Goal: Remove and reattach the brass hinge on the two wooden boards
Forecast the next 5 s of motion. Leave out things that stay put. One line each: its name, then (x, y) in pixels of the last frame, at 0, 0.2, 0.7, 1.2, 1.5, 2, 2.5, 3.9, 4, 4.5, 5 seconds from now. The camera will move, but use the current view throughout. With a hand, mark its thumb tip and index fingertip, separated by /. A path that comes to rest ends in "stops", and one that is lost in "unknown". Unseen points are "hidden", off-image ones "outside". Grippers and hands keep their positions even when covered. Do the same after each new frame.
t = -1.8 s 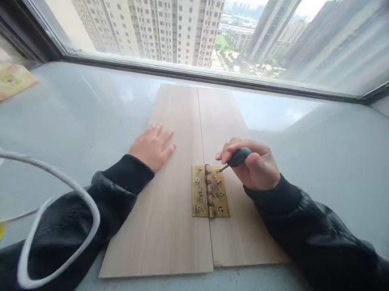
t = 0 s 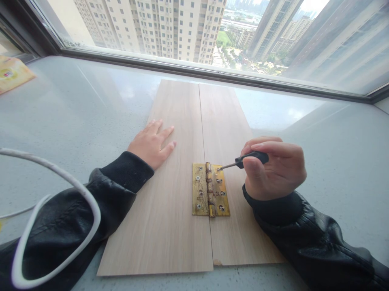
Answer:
black-handled screwdriver: (242, 162) (242, 165) (237, 164) (235, 162) (241, 161) (238, 157) (237, 161) (235, 155) (239, 153) (243, 158) (234, 163)
right hand: (242, 158)/(254, 149) (241, 161)/(259, 153) (236, 165)/(242, 148) (252, 153)/(233, 153) (259, 152)/(243, 157) (261, 145)/(240, 143) (259, 153)/(244, 152) (257, 137)/(241, 131) (260, 137)/(250, 133) (267, 140)/(262, 150) (247, 159)/(244, 152)

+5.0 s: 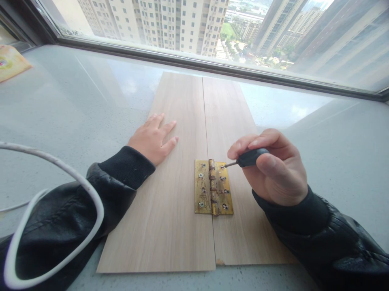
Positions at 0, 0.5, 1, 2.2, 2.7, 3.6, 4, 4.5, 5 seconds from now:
black-handled screwdriver: (243, 160) (246, 155) (243, 156) (249, 157) (249, 159) (240, 168) (247, 153) (273, 162) (254, 170)
small metal screw: (223, 167) (223, 167) (223, 167) (224, 167) (224, 167) (224, 166) (225, 154) stops
right hand: (258, 157)/(254, 148) (286, 131)/(250, 144) (265, 146)/(250, 138) (290, 128)/(249, 148) (307, 131)/(247, 156) (228, 165)/(232, 169) (234, 154)/(233, 155) (291, 144)/(292, 159) (278, 152)/(271, 169)

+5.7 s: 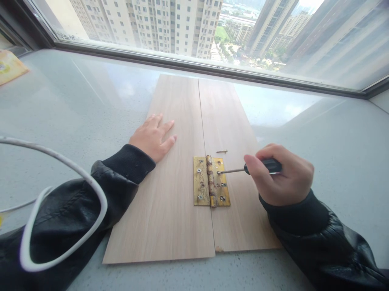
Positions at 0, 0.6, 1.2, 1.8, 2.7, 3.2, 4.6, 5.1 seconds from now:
black-handled screwdriver: (249, 169) (252, 172) (243, 168) (239, 173) (235, 173) (238, 172) (241, 170) (237, 171)
right hand: (252, 154)/(257, 168) (252, 167)/(265, 177) (243, 168)/(259, 180) (240, 172)/(253, 187) (231, 172)/(247, 189) (239, 175)/(241, 188) (240, 177)/(251, 188) (236, 169)/(255, 178)

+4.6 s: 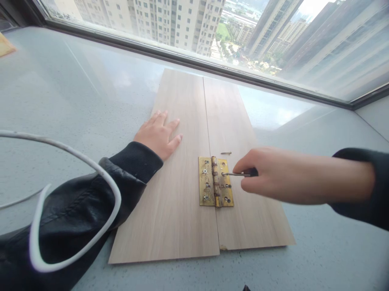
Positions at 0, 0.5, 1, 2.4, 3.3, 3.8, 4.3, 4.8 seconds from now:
black-handled screwdriver: (247, 173) (242, 173) (245, 173) (248, 174) (244, 175) (244, 172) (254, 178) (246, 175)
right hand: (246, 179)/(256, 190) (241, 171)/(261, 181) (246, 177)/(247, 186) (243, 174)/(256, 189) (255, 177)/(262, 191) (238, 171)/(248, 185) (249, 178)/(259, 191) (243, 172)/(263, 185)

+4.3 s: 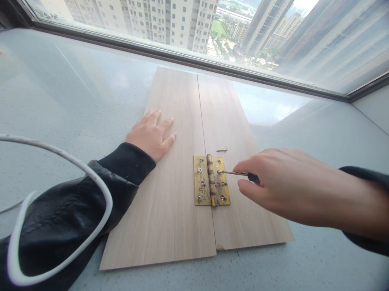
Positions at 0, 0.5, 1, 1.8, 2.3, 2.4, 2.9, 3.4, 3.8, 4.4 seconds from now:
black-handled screwdriver: (249, 175) (240, 172) (244, 168) (243, 176) (250, 172) (253, 173) (240, 171) (243, 169) (244, 167) (239, 170)
right hand: (244, 176)/(255, 188) (238, 169)/(258, 182) (239, 181)/(232, 185) (249, 187)/(264, 201) (242, 169)/(227, 175) (241, 159)/(238, 177) (237, 174)/(259, 179) (244, 177)/(248, 183) (238, 166)/(240, 172) (241, 168)/(261, 180)

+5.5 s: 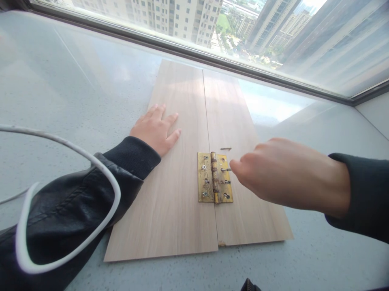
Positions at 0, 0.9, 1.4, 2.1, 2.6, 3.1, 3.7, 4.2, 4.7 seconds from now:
right hand: (250, 170)/(261, 183) (239, 165)/(259, 180) (248, 166)/(260, 180) (239, 164)/(255, 181) (258, 171)/(262, 187) (242, 163)/(249, 171) (243, 168)/(254, 181) (260, 169)/(268, 182) (241, 169)/(248, 177)

